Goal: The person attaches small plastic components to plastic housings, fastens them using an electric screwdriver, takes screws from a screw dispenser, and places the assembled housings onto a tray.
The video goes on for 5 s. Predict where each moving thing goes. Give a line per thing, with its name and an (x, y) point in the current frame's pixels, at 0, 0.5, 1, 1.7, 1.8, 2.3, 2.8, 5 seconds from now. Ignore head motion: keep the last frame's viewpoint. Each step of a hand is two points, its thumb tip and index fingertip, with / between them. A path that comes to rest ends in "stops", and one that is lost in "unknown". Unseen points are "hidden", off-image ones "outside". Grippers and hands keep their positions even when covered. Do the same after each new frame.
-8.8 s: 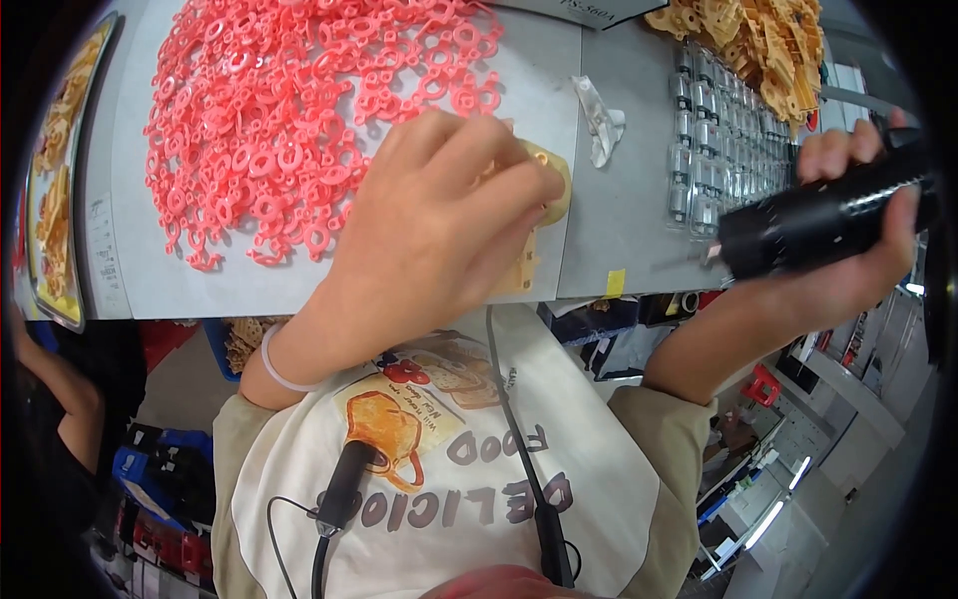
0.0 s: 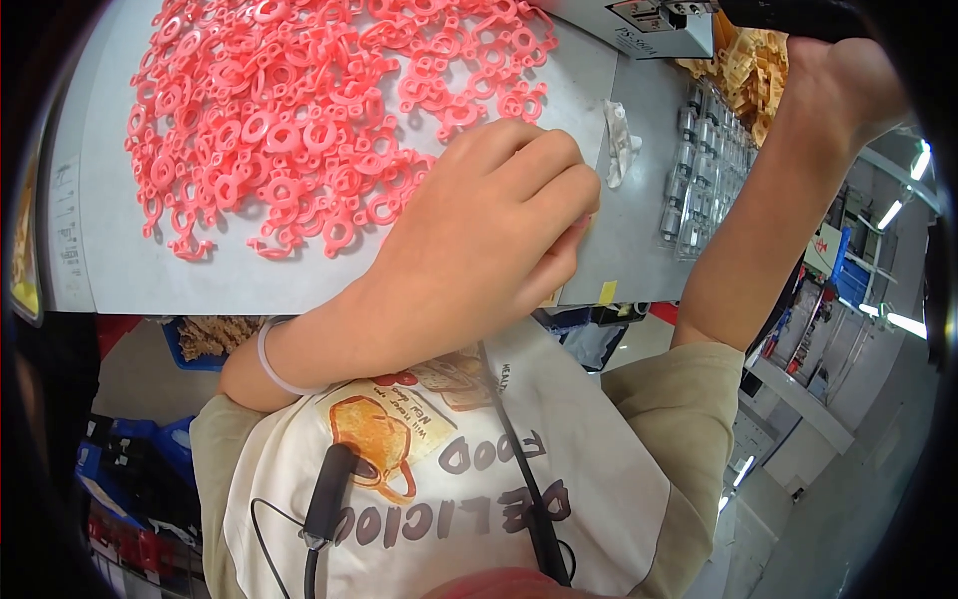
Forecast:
black electric screwdriver: hidden hidden (788, 270) (728, 258) (724, 265) (723, 283) (727, 288) (643, 151)
left hand: (552, 228)/(571, 211) (562, 221)/(578, 203) (574, 219)/(583, 197) (572, 218)/(578, 200) (573, 219)/(580, 202) (535, 218)/(549, 208) (561, 219)/(570, 206) (457, 166)/(518, 115)

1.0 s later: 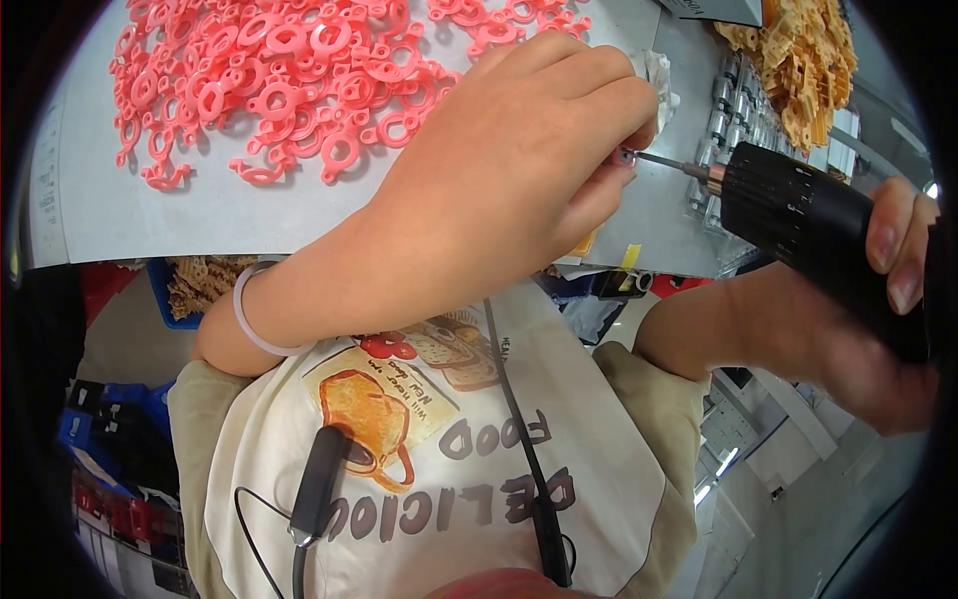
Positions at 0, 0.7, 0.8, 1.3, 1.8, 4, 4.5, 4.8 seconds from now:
black electric screwdriver: (846, 247) (818, 213) (815, 219) (802, 244) (801, 252) (685, 109) stops
tan plastic housing: hidden hidden hidden hidden hidden (755, 27) (809, 143) (600, 140)
left hand: (616, 165)/(631, 140) (614, 163)/(628, 140) (616, 165)/(631, 143) (577, 155)/(601, 140) (605, 162)/(619, 145) (490, 89)/(571, 35) (502, 94)/(595, 42) (564, 265)/(677, 137)

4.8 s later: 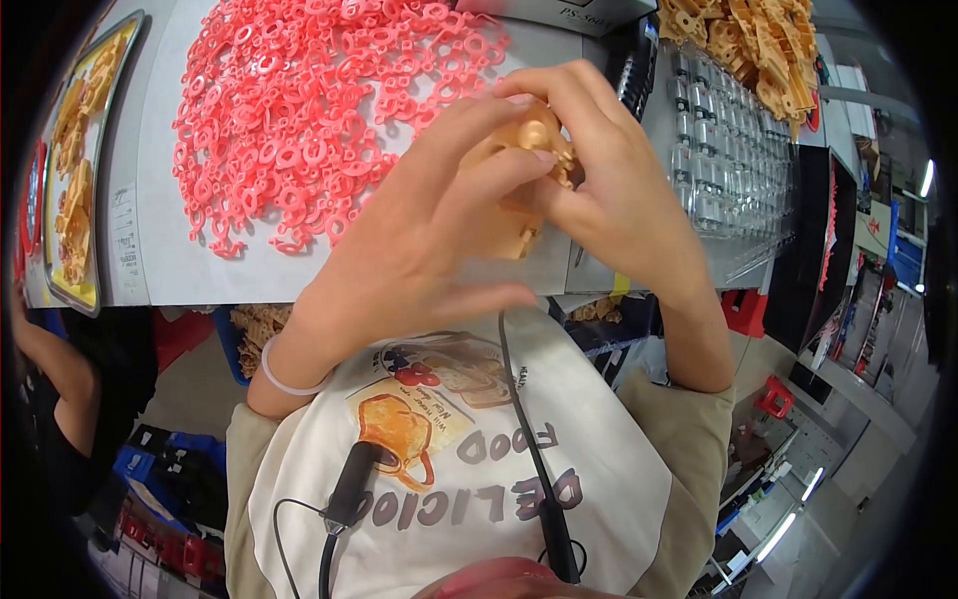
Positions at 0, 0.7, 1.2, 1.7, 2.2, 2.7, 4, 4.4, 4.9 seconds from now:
tan plastic housing: (516, 180) (497, 227) (498, 228) (497, 226) (497, 226) (499, 227) (509, 249) (519, 236) (528, 244)
small metal motor: hidden hidden hidden hidden hidden (771, 139) (525, 202) (533, 201) (545, 207)
left hand: (526, 292)/(552, 155) (489, 300)/(516, 162) (509, 301)/(515, 162) (500, 294)/(514, 159) (505, 296)/(517, 157) (503, 290)/(519, 161) (510, 279)/(536, 126) (507, 284)/(533, 138) (522, 289)/(544, 142)
right hand: (520, 160)/(510, 97) (557, 196)/(545, 122) (782, 131)/(783, 115) (765, 125)/(769, 103) (756, 112)/(764, 101) (768, 141)/(776, 124) (529, 230)/(542, 203) (506, 67)/(479, 46) (581, 69)/(557, 44)

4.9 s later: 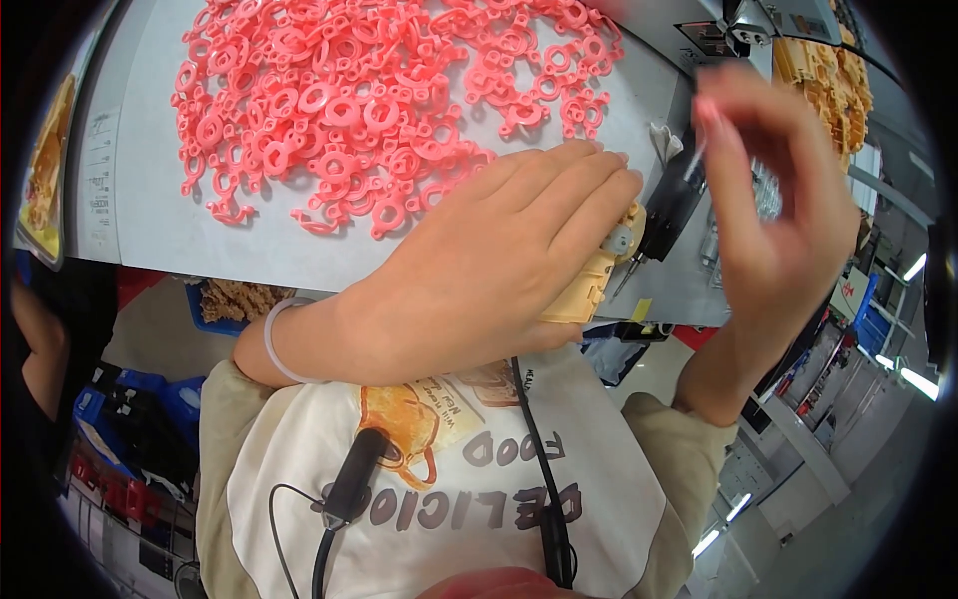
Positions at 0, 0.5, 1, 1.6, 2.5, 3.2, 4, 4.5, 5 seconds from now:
black electric screwdriver: (684, 177) (684, 177) (684, 177) (684, 177) (683, 153) hidden (878, 89) (858, 74) (842, 50)
tan plastic housing: (593, 273) (574, 266) (574, 271) (576, 269) (586, 266) (607, 257) (611, 241) (612, 243) (603, 262)
pink plastic ring clip: (705, 112) (601, 236) (604, 233) (607, 237) (607, 231) hidden hidden hidden hidden
small metal motor: (618, 240) (609, 221) (611, 232) (611, 236) (606, 230) hidden hidden hidden hidden
left hand: (566, 308)/(645, 181) (546, 295)/(638, 168) (542, 302)/(634, 169) (535, 300)/(626, 170) (585, 236)/(618, 215) (584, 255)/(625, 236) (579, 260)/(624, 237) (575, 261)/(621, 240) (590, 247)/(616, 229)
right hand: (706, 127)/(701, 98) (601, 249)/(620, 231) (591, 241)/(617, 219) (588, 257)/(621, 223) (655, 149)/(716, 140) unknown

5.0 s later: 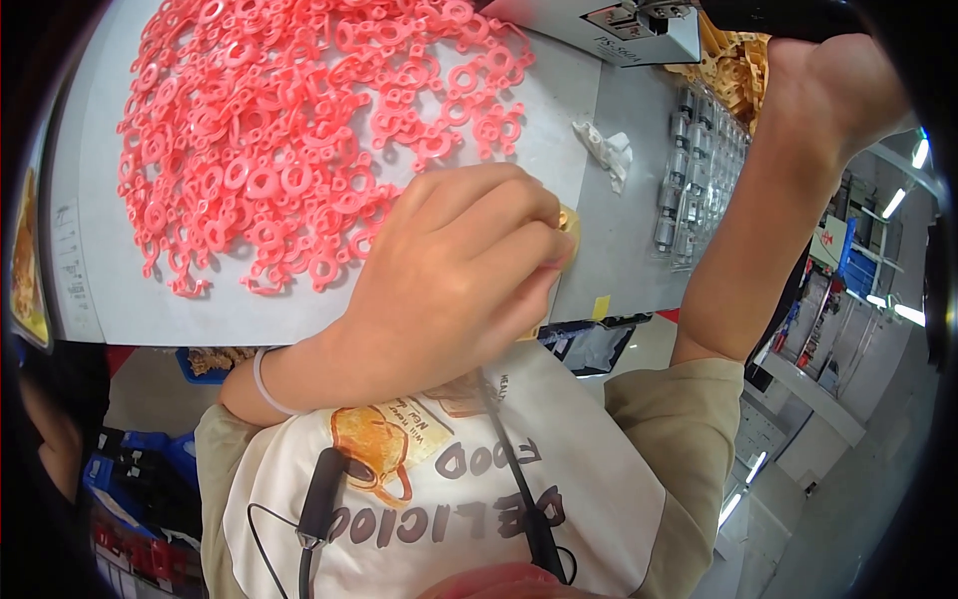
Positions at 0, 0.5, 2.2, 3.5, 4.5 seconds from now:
black electric screwdriver: (790, 15) (852, 186) (738, 329) (740, 334) (742, 343)
tan plastic housing: (545, 285) (536, 321) (537, 321) hidden hidden

